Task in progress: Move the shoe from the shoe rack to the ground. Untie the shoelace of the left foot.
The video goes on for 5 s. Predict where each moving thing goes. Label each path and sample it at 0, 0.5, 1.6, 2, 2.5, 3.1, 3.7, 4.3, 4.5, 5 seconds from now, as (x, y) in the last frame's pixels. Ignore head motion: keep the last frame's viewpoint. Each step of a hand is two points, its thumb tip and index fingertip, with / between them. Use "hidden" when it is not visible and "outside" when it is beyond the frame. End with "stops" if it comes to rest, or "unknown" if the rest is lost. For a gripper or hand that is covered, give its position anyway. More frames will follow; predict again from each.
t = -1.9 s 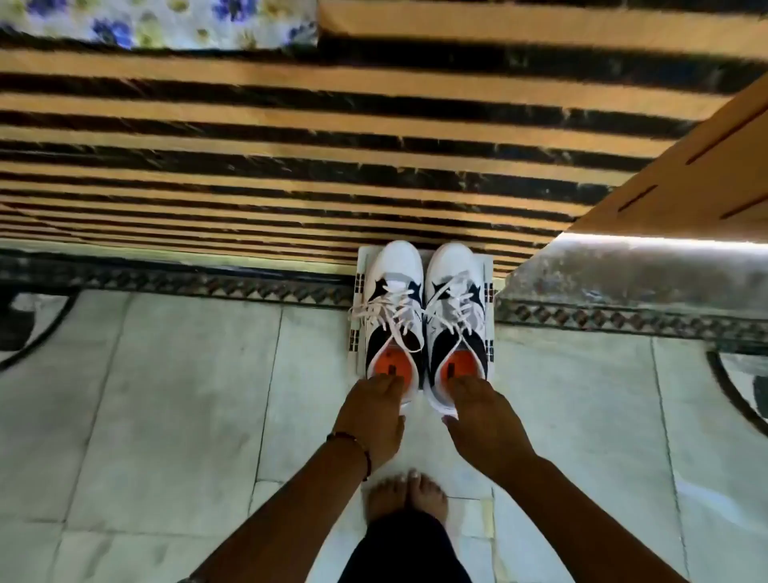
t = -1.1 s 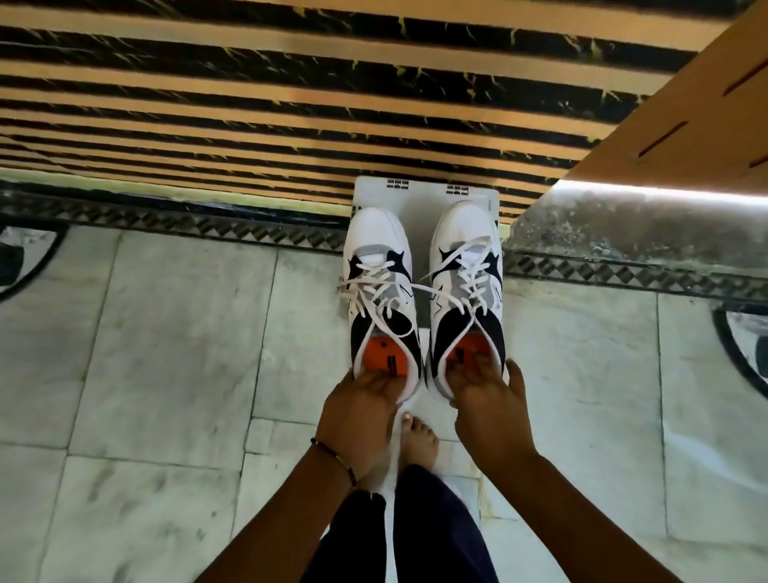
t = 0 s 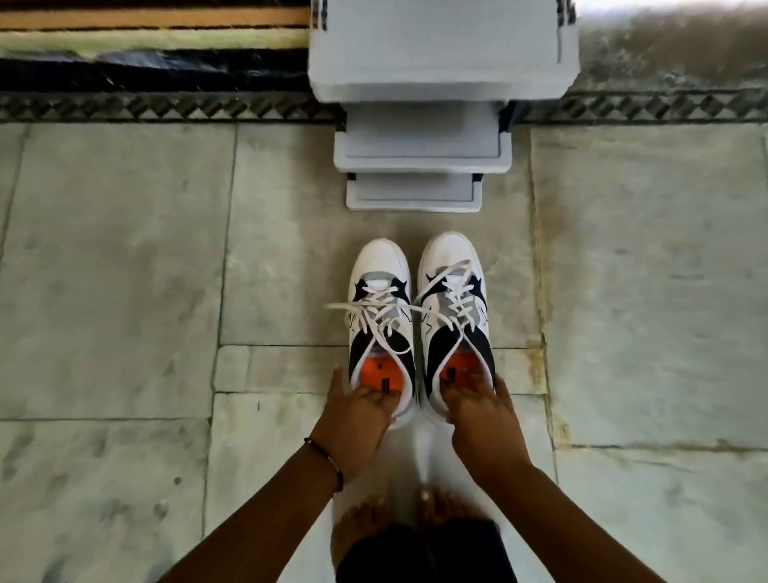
white and black sneaker: (382, 325) (390, 301) (385, 370) stops
white and black sneaker: (455, 321) (445, 302) (443, 335) stops
white shoelace: (377, 311) (386, 283) (390, 293) (386, 287) (388, 289) (387, 282) (387, 302) (387, 305) stops
white shoelace: (455, 303) (447, 284) (453, 303) stops
left hand: (383, 418)/(399, 380) (393, 368)/(396, 357) (387, 317)/(369, 300) (393, 318)/(377, 288) (373, 299)/(372, 287) (368, 291)/(350, 257) (383, 324)/(382, 322) (379, 313)/(389, 320) (390, 335)/(393, 339) (380, 316)/(390, 312)
right hand: (468, 429)/(443, 402) (452, 380)/(440, 372) (422, 329)/(410, 312) (456, 267)/(466, 250) (405, 299)/(405, 313) (405, 309)/(405, 296) (391, 323)/(394, 330) (390, 315)/(387, 322) (388, 325)/(395, 330) (393, 334)/(393, 334)

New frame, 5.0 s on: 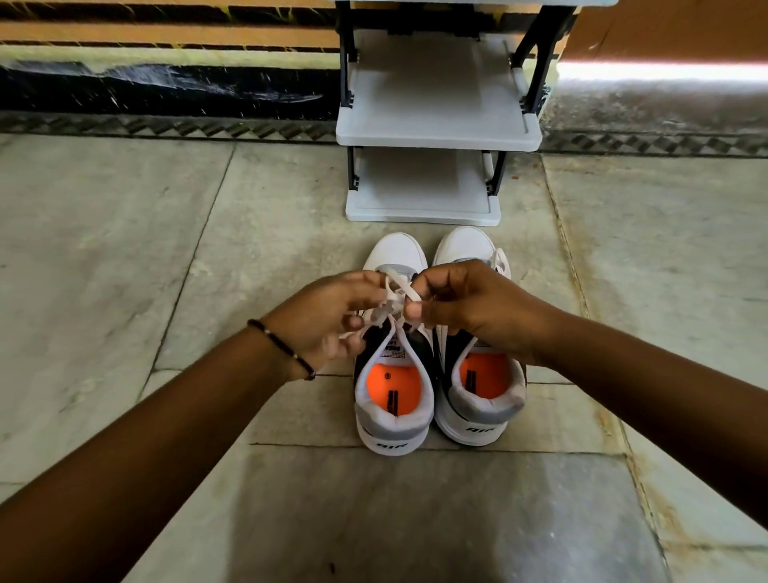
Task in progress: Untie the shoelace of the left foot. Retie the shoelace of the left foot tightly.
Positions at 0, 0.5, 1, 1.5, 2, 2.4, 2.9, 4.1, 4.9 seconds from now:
white shoelace: (395, 299) (393, 304) (394, 318) (395, 320) (395, 322) (394, 325) (390, 315) stops
left hand: (387, 292)/(401, 286) (307, 255)/(317, 251) (327, 297)/(310, 283) (357, 323)/(366, 321) (338, 326)/(352, 336) (342, 327)/(353, 342) (356, 291)/(376, 317) (394, 321)/(384, 297) (375, 285)/(370, 296)
right hand: (407, 310)/(406, 316) (454, 251)/(442, 274) (442, 297)/(451, 255) (425, 315)/(421, 320) (444, 316)/(433, 316) (451, 321)/(438, 323) (415, 308)/(407, 315) (394, 298)/(384, 295) (399, 295)/(386, 302)

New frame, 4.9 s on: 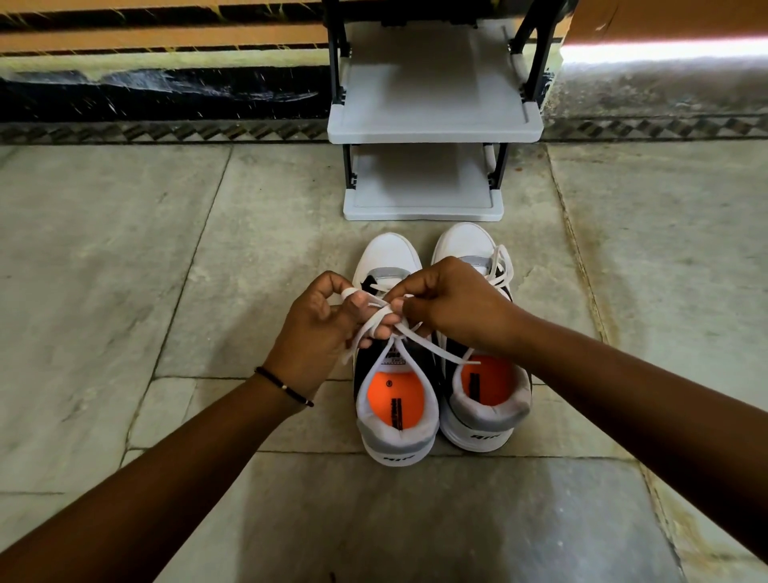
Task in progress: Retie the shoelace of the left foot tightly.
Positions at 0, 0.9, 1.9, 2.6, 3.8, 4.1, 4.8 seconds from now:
white shoelace: (383, 314) (391, 327) (394, 328) (389, 335) (385, 337) (390, 344) (387, 332)
left hand: (367, 289)/(361, 301) (393, 319)/(382, 303) (387, 307)/(390, 306) (355, 282)/(364, 281) (392, 333)/(397, 317) (391, 326)/(403, 322) (354, 326)/(355, 326)
right hand: (393, 298)/(380, 305) (396, 310)/(382, 317) (388, 309)/(396, 315) (432, 324)/(430, 326) (403, 342)/(417, 352) (432, 365)/(449, 375) (413, 330)/(403, 318)

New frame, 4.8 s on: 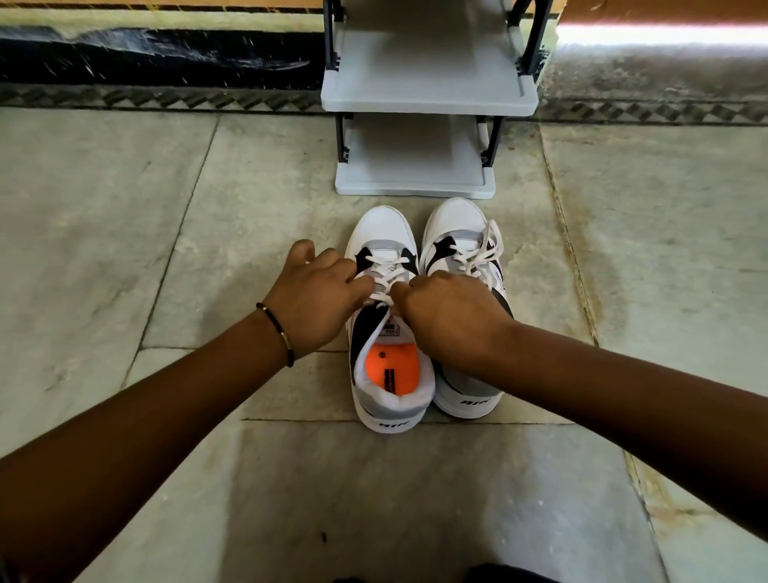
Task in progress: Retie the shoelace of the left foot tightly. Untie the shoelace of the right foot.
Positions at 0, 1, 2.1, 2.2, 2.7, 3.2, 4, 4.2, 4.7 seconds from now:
white shoelace: (383, 292) (396, 275) stops
white shoelace: (480, 255) (480, 255) (480, 255) (482, 266) (476, 261) (471, 263) (483, 268) (484, 261) (480, 238)
left hand: (347, 295)/(348, 295) (380, 340)/(352, 295) (437, 289)/(426, 247) (482, 289)/(456, 272) (477, 273)/(473, 276) (448, 276)/(474, 262) (488, 275)/(484, 281) (496, 265)/(477, 254) (457, 197)/(463, 184)
right hand: (407, 298)/(396, 287) (397, 338)/(429, 323) (511, 298)/(531, 315) (510, 314)/(534, 320) (477, 278)/(482, 277) (481, 287)/(471, 286) (490, 229)/(483, 244) (499, 216)/(494, 236) (536, 182)/(524, 207)

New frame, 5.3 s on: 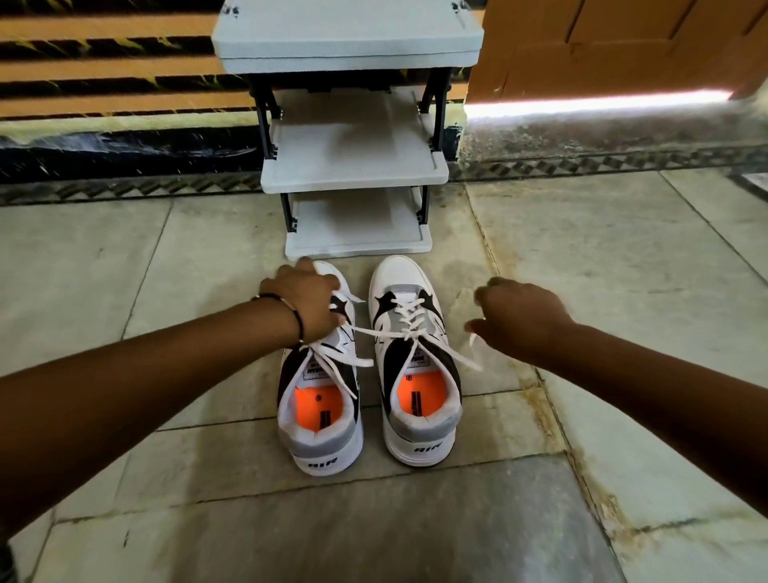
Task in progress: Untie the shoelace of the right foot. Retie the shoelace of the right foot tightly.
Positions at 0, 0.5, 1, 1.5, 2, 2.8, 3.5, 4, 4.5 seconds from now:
white shoelace: (412, 331) (415, 327) (412, 342) (420, 335) (412, 334) (408, 314) (419, 318) (412, 324) (411, 329)
left hand: (344, 316)/(339, 292) (363, 306)/(390, 317) (346, 324)/(366, 335) (388, 316)/(400, 336) (372, 300)/(380, 310) (399, 315)/(415, 295) (426, 334)/(413, 316) (419, 328)/(408, 323) (414, 311)/(404, 319)
right hand: (462, 323)/(479, 306) (452, 323)/(453, 330) (460, 346)/(463, 357) (441, 299)/(439, 317) (445, 299)/(446, 307) (426, 311)/(407, 299) (421, 320)/(422, 302) (425, 330)/(416, 326) (423, 331)/(413, 324)

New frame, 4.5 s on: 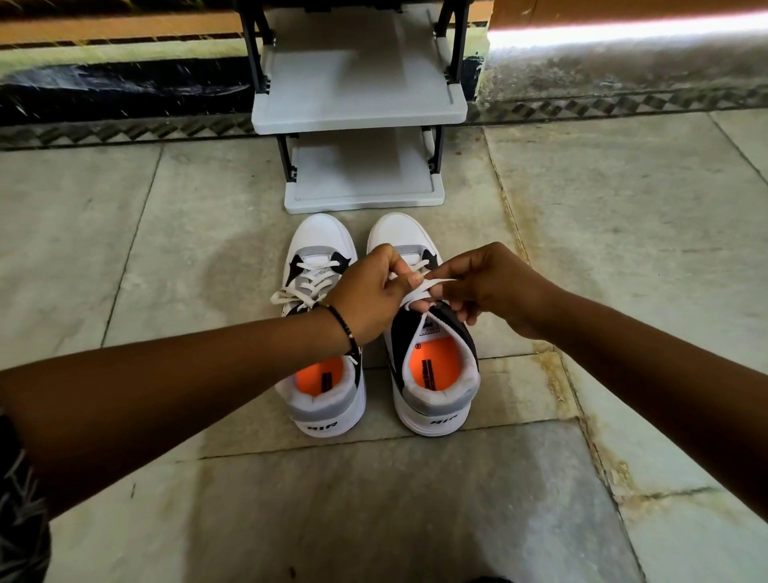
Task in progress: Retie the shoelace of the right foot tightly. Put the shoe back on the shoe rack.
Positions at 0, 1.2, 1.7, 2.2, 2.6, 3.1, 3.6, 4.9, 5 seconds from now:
white and black sneaker: (319, 315) (319, 315) (319, 315) (319, 315) (319, 315) (319, 315) (321, 332) (319, 300) (309, 284)
white and black sneaker: (425, 326) (425, 326) (425, 326) (425, 326) (425, 326) (425, 326) (422, 334) (407, 294) (409, 287)
white shoelace: (306, 288) (306, 288) (306, 288) (306, 288) (306, 288) (306, 288) (306, 288) (301, 266) (284, 235)
white shoelace: (420, 288) (420, 278) (416, 289) (417, 287) (420, 287) (423, 308) (415, 306) (407, 292) (407, 283)
left hand: (423, 269)/(412, 277) (412, 271)/(423, 268) (428, 302)/(427, 270) (411, 278)/(422, 274) (380, 276)/(406, 269) (363, 294)/(373, 308) (316, 310)/(269, 263) (312, 436)/(317, 401) (294, 462)/(294, 414)
right hand: (433, 291)/(422, 284) (431, 277)/(425, 279) (431, 291)/(421, 286) (421, 280)/(425, 267) (444, 289)/(426, 264) (487, 316)/(468, 308) (461, 359)/(468, 374) (479, 457)/(431, 403) (495, 455)/(444, 414)

